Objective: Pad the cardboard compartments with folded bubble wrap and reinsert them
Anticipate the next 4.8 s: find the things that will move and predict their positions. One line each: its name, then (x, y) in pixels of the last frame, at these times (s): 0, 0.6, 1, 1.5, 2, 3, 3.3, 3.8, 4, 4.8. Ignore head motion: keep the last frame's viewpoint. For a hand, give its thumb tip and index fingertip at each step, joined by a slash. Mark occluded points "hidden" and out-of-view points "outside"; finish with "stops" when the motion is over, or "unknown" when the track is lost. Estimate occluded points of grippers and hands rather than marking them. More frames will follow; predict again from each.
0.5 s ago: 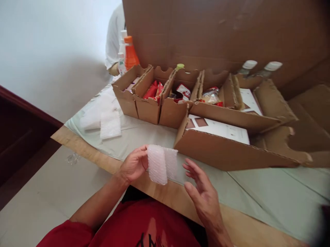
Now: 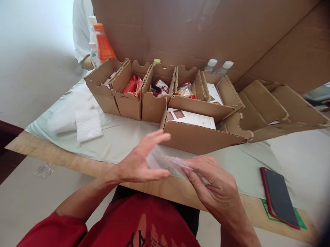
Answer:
bubble wrap strip: (169, 163) (184, 167) (182, 167) (183, 167) (175, 172) (142, 147) (141, 147) (141, 153) (141, 153) (141, 158)
left hand: (164, 167)/(168, 143) (144, 152)/(145, 143) (159, 159)/(163, 157) (154, 148)/(154, 147) (134, 148)/(135, 147) (134, 161)/(134, 148) (134, 158)/(135, 144) (136, 170)/(139, 162) stops
right hand: (189, 168)/(182, 166) (234, 175)/(235, 172) (191, 168)/(187, 160) (229, 177)/(228, 169) (215, 187)/(212, 181) (164, 176)/(164, 161) (157, 169)/(148, 164) (154, 168)/(150, 162) (153, 173)/(147, 169) (151, 168)/(146, 159)

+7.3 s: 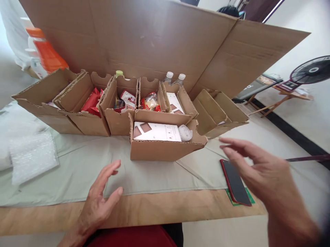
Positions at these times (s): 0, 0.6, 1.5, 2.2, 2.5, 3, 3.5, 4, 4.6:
bubble wrap strip: (185, 132) (194, 164) (249, 176) (240, 172) (246, 175) (221, 151) hidden hidden hidden
cardboard compartment with long white carton: (164, 138) (163, 171) (225, 163) (225, 156) (231, 159) (217, 134) (206, 117) stops
left hand: (120, 185)/(120, 164) (130, 198)/(123, 169) (183, 156)/(179, 138) (197, 174)/(193, 152) (199, 180)/(199, 157) (192, 172)/(191, 154) (188, 166)/(186, 148) (190, 148)/(186, 133) (161, 173)/(166, 166)
right hand: (218, 147)/(214, 138) (186, 185)/(186, 169) (225, 198)/(237, 188) (215, 181)/(217, 178) (219, 184)/(222, 183) (205, 159)/(208, 157) (224, 140)/(224, 139) (226, 133)/(230, 127) (250, 127)/(254, 115)

